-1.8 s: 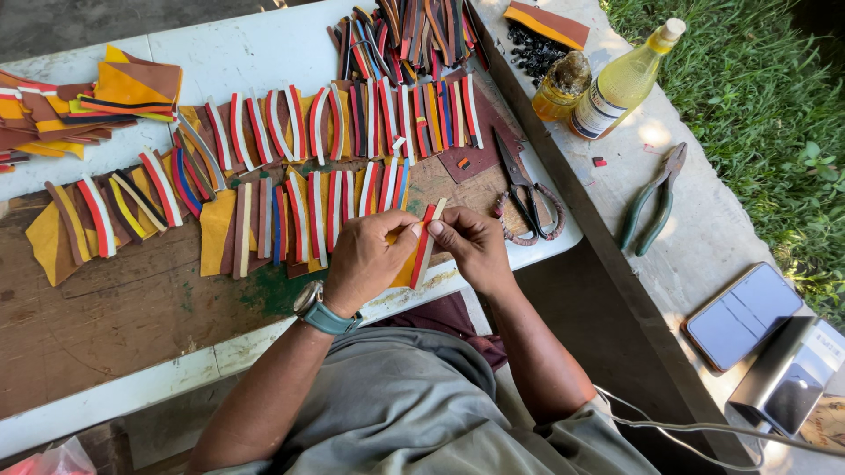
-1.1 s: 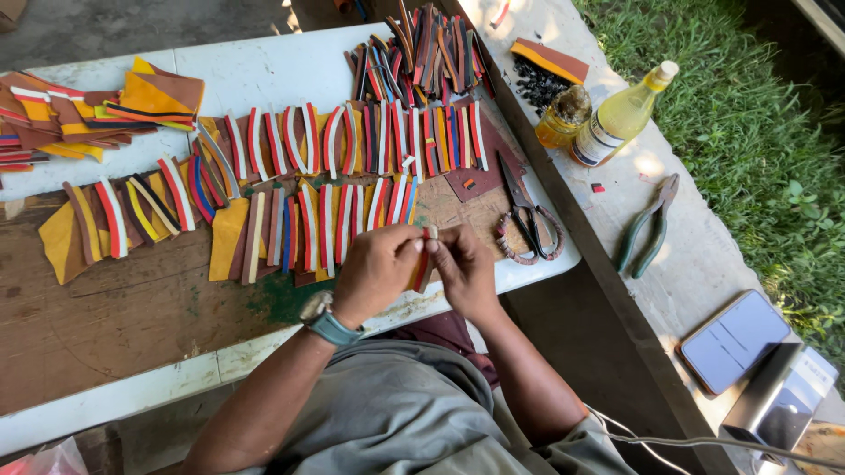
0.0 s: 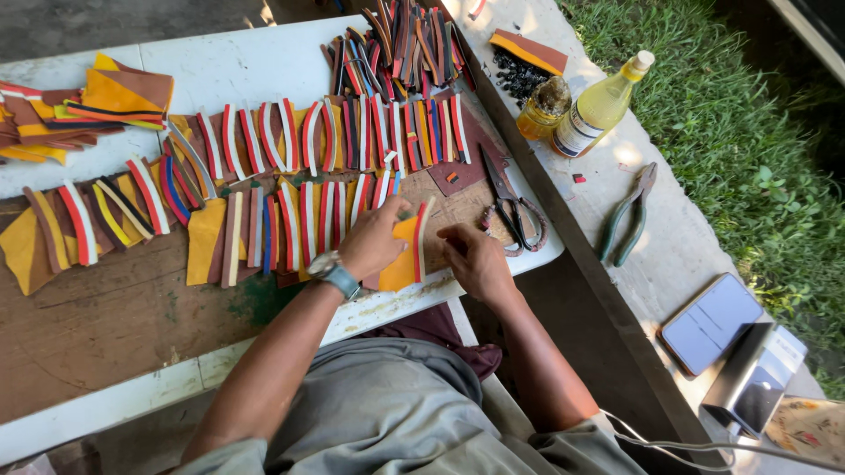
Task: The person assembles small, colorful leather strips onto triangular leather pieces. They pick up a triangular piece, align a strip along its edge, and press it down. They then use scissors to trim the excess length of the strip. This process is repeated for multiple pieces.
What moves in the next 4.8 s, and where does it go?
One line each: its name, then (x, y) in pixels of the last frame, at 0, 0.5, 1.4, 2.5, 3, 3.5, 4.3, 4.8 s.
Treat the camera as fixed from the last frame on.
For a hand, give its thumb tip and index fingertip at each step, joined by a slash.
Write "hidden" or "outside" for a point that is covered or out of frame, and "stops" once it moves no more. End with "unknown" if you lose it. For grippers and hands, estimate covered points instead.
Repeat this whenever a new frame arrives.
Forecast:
yellow and brown leather piece with red and cream edge strip: (403, 253) (407, 256) (407, 249) (404, 236) stops
left hand: (412, 239)/(406, 207) (419, 267)/(403, 224) (417, 263)/(402, 220) (408, 232)/(405, 206) (412, 237)/(404, 204) (416, 252)/(404, 201) (411, 264)/(403, 202) (412, 264)/(405, 202)
right hand: (443, 249)/(441, 240) (424, 231)/(421, 229) (422, 223)/(420, 222) (423, 203)/(421, 200) (420, 203)/(419, 200) (420, 218)/(418, 212) (423, 227)/(420, 222) (426, 232)/(423, 225)

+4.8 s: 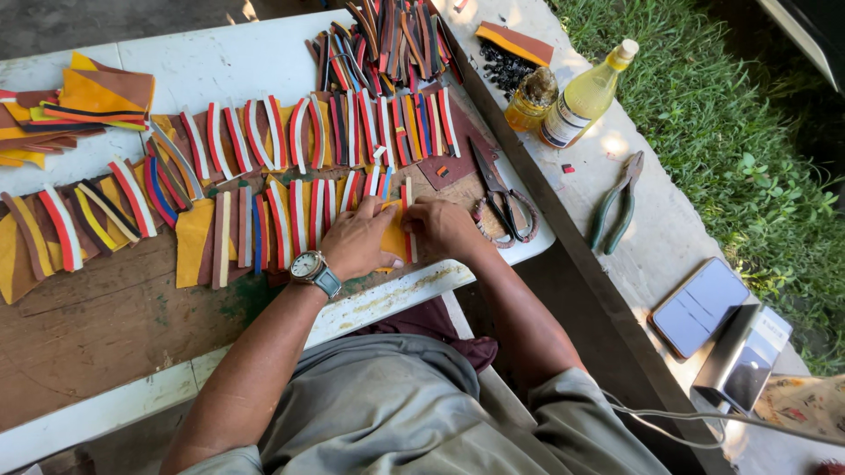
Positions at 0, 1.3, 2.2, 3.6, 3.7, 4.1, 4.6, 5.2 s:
right hand: (413, 235)/(410, 227) (399, 234)/(401, 197) (406, 252)/(403, 219) (413, 216)/(410, 211) (411, 221)/(409, 219) (414, 217)/(408, 213) (426, 236)/(411, 223) (417, 225)/(410, 211)

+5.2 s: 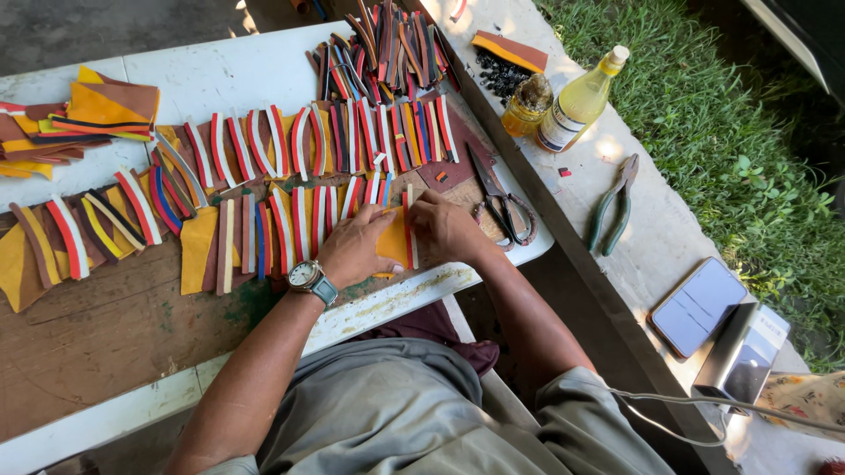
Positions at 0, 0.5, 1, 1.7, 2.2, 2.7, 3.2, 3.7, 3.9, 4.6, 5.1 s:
yellow and brown leather piece with red and cream edge strip: (393, 239) (395, 237) (391, 237) (431, 212) (349, 186) (321, 168) (311, 135) (297, 130) (308, 129) (318, 131) (318, 131)
scissors with wrapped handles: (495, 201) (495, 201) (495, 201) (495, 201) (496, 207) (499, 216) (488, 228) (406, 237) stops
left hand: (401, 271)/(392, 208) (401, 271)/(392, 208) (399, 272)/(391, 208) (355, 208)/(362, 182) (358, 208)/(353, 185) (356, 201)/(352, 177) (364, 172)/(357, 144) (374, 165)/(368, 139) (377, 169)/(370, 146) (378, 172)/(372, 154) (379, 171)/(373, 157)
right hand: (416, 230)/(409, 216) (414, 225)/(412, 219) (428, 254)/(421, 243) (430, 214)/(419, 203) (490, 223)/(503, 208) (499, 245)/(520, 228) (460, 242)/(473, 242) (379, 252)/(389, 242) (381, 249)/(391, 242) (384, 241)/(397, 245) (385, 242)/(397, 246)

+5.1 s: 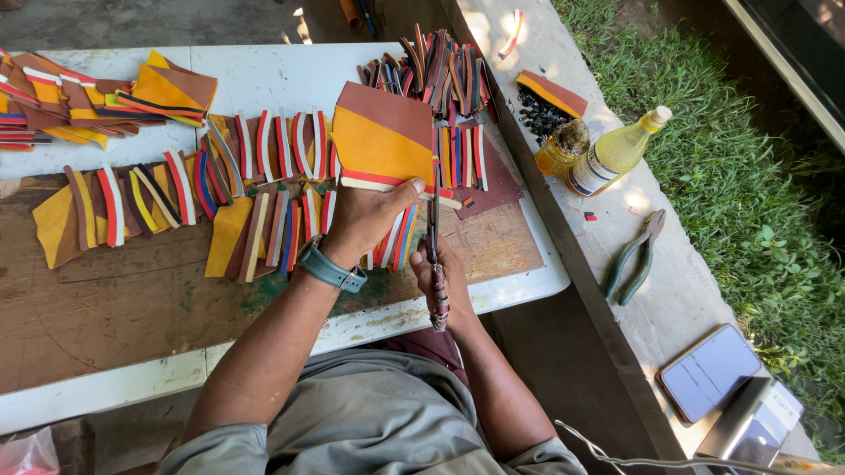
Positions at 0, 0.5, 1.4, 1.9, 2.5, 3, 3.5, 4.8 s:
yellow and brown leather piece with red and cream edge strip: (383, 139) (385, 142) (398, 192) (186, 85) (191, 94) (177, 85) stops
scissors with wrapped handles: (436, 251) (438, 254) (479, 232) (502, 225) (520, 240) (515, 222) (544, 266) (544, 266)
yellow and brown leather piece with beige strip: (238, 237) (238, 237) (238, 237) (238, 237) (238, 237) (238, 237) (238, 237) (254, 231)
left hand: (418, 185)/(414, 171) (420, 187)/(414, 168) (420, 228)/(420, 207) (194, 121)/(182, 113) (179, 112)/(153, 91) (333, 232)/(343, 226) (436, 432)/(452, 423) (266, 275)/(243, 248)
right hand: (410, 254)/(421, 260) (418, 258)/(422, 265) (432, 236)/(448, 241) (494, 257)/(507, 235) (527, 258)/(541, 235) (515, 220)/(521, 237) (410, 372)/(418, 354) (284, 310)/(273, 259)

